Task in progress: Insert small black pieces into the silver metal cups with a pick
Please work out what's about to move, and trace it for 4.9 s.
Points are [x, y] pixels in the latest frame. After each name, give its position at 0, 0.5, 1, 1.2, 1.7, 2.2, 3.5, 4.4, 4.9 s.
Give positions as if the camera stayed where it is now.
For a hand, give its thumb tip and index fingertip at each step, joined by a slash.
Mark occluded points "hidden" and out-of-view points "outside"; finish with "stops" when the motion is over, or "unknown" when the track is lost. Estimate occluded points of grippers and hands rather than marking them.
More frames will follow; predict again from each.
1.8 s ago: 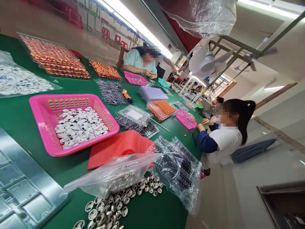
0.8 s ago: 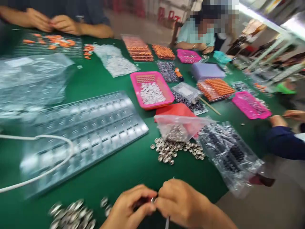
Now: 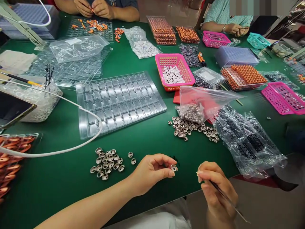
metal tweezers: [226, 198] [204, 203] [200, 201] [199, 198] [197, 195] [194, 210] [217, 159] [202, 159] [202, 163]
silver metal cup: [174, 168] [175, 173] [177, 177] [177, 176] [176, 174] [176, 179] hidden [137, 157] [137, 157]
left hand: [178, 176]/[176, 166] [180, 182]/[178, 171] [182, 185]/[177, 181] [182, 185]/[175, 182] [180, 180]/[175, 182] [181, 186]/[179, 177] [174, 137]/[174, 136] [166, 160]/[171, 156] [165, 157]/[171, 153]
right hand: [205, 183]/[200, 177] [187, 180]/[185, 176] [183, 180]/[180, 179] [183, 179]/[179, 178] [182, 177]/[178, 177] [180, 182]/[177, 186] [220, 158]/[208, 156] [191, 160]/[191, 155] [190, 163]/[190, 160]

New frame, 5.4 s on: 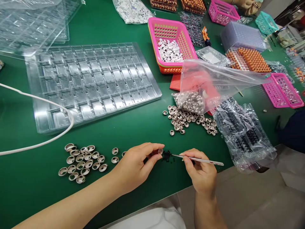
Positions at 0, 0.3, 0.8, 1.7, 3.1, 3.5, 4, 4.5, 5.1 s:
metal tweezers: [198, 160] [198, 160] [198, 161] [201, 163] [207, 176] [197, 184] [195, 186] [192, 192] [191, 191]
silver metal cup: [160, 151] [160, 151] [161, 153] [161, 153] [162, 156] stops
left hand: [159, 154]/[165, 149] [160, 154]/[165, 149] [160, 155]/[165, 151] [161, 156]/[165, 151] [163, 160]/[166, 153] [165, 164]/[165, 158] [166, 164]/[165, 158] [165, 163]/[164, 158] [165, 163]/[166, 155]
right hand: [185, 158]/[184, 156] [185, 159]/[184, 158] [184, 159]/[184, 157] [185, 159]/[186, 158] [188, 167]/[191, 167] [177, 171]/[179, 171] [175, 171]/[176, 171] [173, 173]/[173, 175] [173, 171]/[173, 173]

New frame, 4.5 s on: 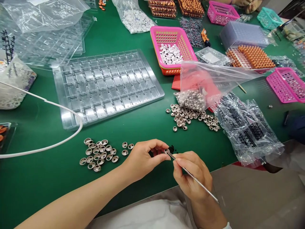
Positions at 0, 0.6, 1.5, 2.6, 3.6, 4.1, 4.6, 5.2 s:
metal tweezers: [194, 177] [193, 176] [188, 160] [207, 172] [199, 173] [195, 179] [201, 181] [190, 188]
silver metal cup: [167, 151] [167, 151] hidden [168, 154] [168, 153] [168, 154] [169, 154] [172, 164]
left hand: [169, 155]/[168, 151] [169, 155]/[170, 149] [168, 157]/[166, 154] [170, 159]/[170, 155] [168, 156]/[171, 153] [168, 157]/[171, 154] [170, 158]/[171, 154] [173, 170]/[174, 163]
right hand: [177, 163]/[176, 162] [177, 161]/[176, 161] [179, 160]/[182, 160] [188, 164]/[192, 164] [180, 164]/[182, 161] [179, 165]/[177, 164] [184, 169]/[184, 167] [180, 170]/[175, 168]

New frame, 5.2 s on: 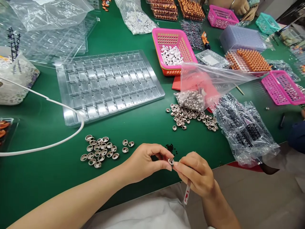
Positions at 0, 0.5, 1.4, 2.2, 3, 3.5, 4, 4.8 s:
metal tweezers: [189, 184] [188, 185] [188, 194] [188, 189] [189, 191] [189, 195] [189, 196] [188, 189]
silver metal cup: [171, 162] [171, 166] [172, 170] [172, 166] [174, 170] [174, 173] [174, 172] [174, 169]
left hand: [172, 167]/[173, 161] [174, 172]/[175, 167] [174, 172]/[177, 171] [174, 171]/[175, 167] [176, 174]/[177, 171] [176, 176]/[178, 173] [176, 175]/[178, 172] [175, 173]/[178, 169]
right hand: [179, 168]/[174, 166] [180, 174]/[172, 170] [186, 184]/[173, 177] [184, 177]/[175, 172] [187, 183]/[175, 174] [190, 191]/[174, 178] [190, 189]/[176, 181] [185, 180]/[176, 175]

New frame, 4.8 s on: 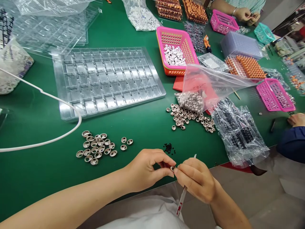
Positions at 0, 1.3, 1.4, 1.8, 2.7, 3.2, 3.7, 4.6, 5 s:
metal tweezers: [185, 187] [215, 174] [221, 170] [204, 170] [195, 170] [192, 180] [197, 182] [213, 167] [217, 165]
silver metal cup: [173, 168] [171, 163] [170, 158] [167, 151] [167, 152] [167, 153] [167, 153] stops
left hand: [173, 172]/[176, 168] [171, 166]/[173, 164] [170, 162]/[172, 159] [167, 154]/[170, 151] [166, 155]/[170, 151] [167, 155]/[169, 152] [168, 155]/[169, 151] [170, 158]/[171, 154] [170, 158]/[172, 152]
right hand: [183, 178]/[174, 174] [215, 177]/[195, 162] [228, 175]/[204, 160] [193, 168]/[193, 163] [183, 167]/[183, 164] [182, 171]/[181, 168] [185, 174]/[188, 170] [204, 166]/[210, 145] [208, 166]/[200, 154]

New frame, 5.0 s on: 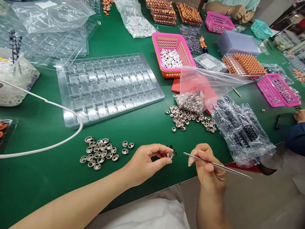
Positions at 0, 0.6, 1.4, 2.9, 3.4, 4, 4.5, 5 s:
metal tweezers: [218, 165] [204, 170] [204, 170] [196, 169] [204, 169] [209, 161] [196, 192] [185, 202]
silver metal cup: [170, 156] [171, 157] [171, 157] [170, 159] [171, 159] [172, 162] [172, 164] [173, 169]
left hand: [171, 160]/[173, 154] [169, 159]/[176, 154] [169, 160]/[177, 154] [167, 159]/[175, 157] [169, 161]/[175, 158] [172, 166]/[174, 161] [174, 169]/[175, 164] [176, 174]/[178, 169]
right hand: [209, 167]/[200, 155] [184, 167]/[184, 161] [184, 166]/[183, 161] [179, 166]/[176, 165] [185, 165]/[185, 164] [197, 160]/[196, 160] [183, 172]/[179, 169] [181, 178]/[173, 173]

